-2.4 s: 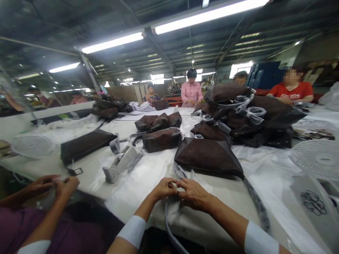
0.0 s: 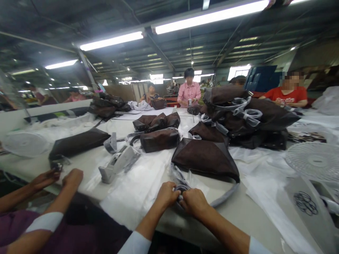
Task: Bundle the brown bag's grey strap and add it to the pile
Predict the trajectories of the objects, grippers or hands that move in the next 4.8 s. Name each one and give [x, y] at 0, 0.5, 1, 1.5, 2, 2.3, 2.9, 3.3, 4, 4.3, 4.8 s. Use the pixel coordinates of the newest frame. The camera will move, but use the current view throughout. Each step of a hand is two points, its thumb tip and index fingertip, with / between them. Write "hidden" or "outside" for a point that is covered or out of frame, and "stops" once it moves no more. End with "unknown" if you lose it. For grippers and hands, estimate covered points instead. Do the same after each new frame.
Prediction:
grey plastic-wrapped strap: [182, 192] [184, 193] [185, 194] [186, 172] [185, 175] [185, 176] [187, 174] [192, 180] [190, 178] [188, 177] [188, 174]
left hand: [177, 191]/[178, 192] [178, 191]/[180, 194] [178, 183]/[181, 180] [180, 183]/[184, 187] [186, 179]/[188, 178] [184, 180]/[186, 178] [181, 182]/[189, 174] [182, 182]/[190, 177] [181, 181]/[189, 174] [183, 178]/[189, 173] [185, 176]/[188, 177]
right hand: [183, 199]/[186, 199] [189, 202]/[189, 205] [187, 206]/[188, 208] [191, 173]/[191, 175] unknown

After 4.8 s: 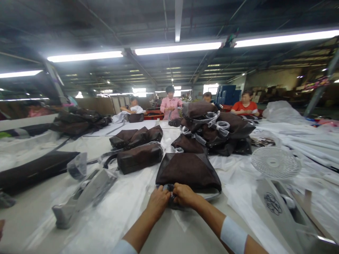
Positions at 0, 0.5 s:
grey plastic-wrapped strap: [171, 194] [178, 198]
right hand: [175, 200]/[175, 198] [189, 200]/[176, 189]

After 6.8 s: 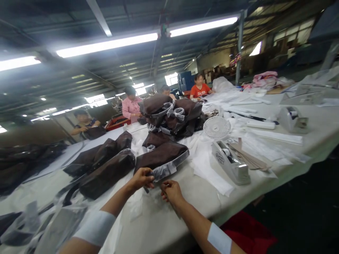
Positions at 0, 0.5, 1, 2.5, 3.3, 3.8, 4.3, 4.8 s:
grey plastic-wrapped strap: [160, 173] [163, 184] [165, 185] [159, 188] [158, 188] [161, 186] stops
tan paper strip: [165, 193] [167, 198] [169, 204] [167, 208] [167, 202] [167, 203] [164, 196] [155, 184]
left hand: [157, 178]/[154, 177] [159, 187]/[152, 176] [160, 190]/[157, 188] [161, 195]/[162, 191] [160, 195]/[162, 195] [161, 194]/[161, 196] [161, 193]/[159, 195] [159, 190]/[157, 191]

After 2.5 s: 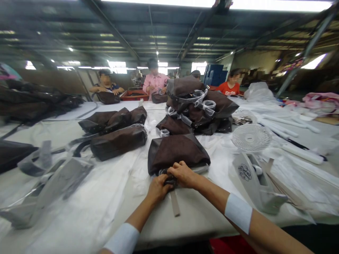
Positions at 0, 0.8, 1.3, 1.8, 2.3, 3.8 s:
tan paper strip: [174, 202] [176, 195] [174, 196] [173, 188] [167, 172] [170, 177]
right hand: [176, 180]/[169, 175] [172, 175]/[172, 176] [179, 196]/[172, 190] [174, 191]/[172, 192] [175, 193]/[171, 192] [172, 182]/[172, 183]

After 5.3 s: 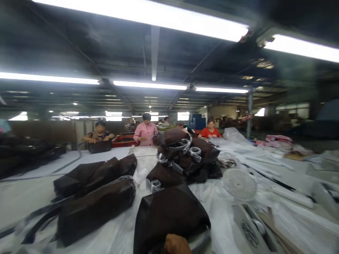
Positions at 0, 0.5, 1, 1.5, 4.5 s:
grey plastic-wrapped strap: [196, 244] outside outside outside outside
right hand: [164, 250]/[165, 251] outside outside outside outside

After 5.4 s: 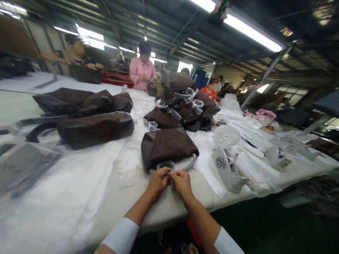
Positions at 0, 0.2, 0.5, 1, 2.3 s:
grey plastic-wrapped strap: [168, 169] [169, 170] [171, 171] [180, 171] [187, 148]
tan paper strip: [169, 174] [170, 174] [172, 174] [177, 171] [182, 151]
left hand: [167, 177]/[172, 172] [168, 176]/[171, 172] [169, 176]/[172, 173] [178, 172]/[177, 168] [182, 146]/[180, 148]
right hand: [171, 173]/[171, 178] [171, 178]/[171, 182] [172, 181]/[173, 183] [177, 176]/[178, 182] [186, 155]/[184, 157]

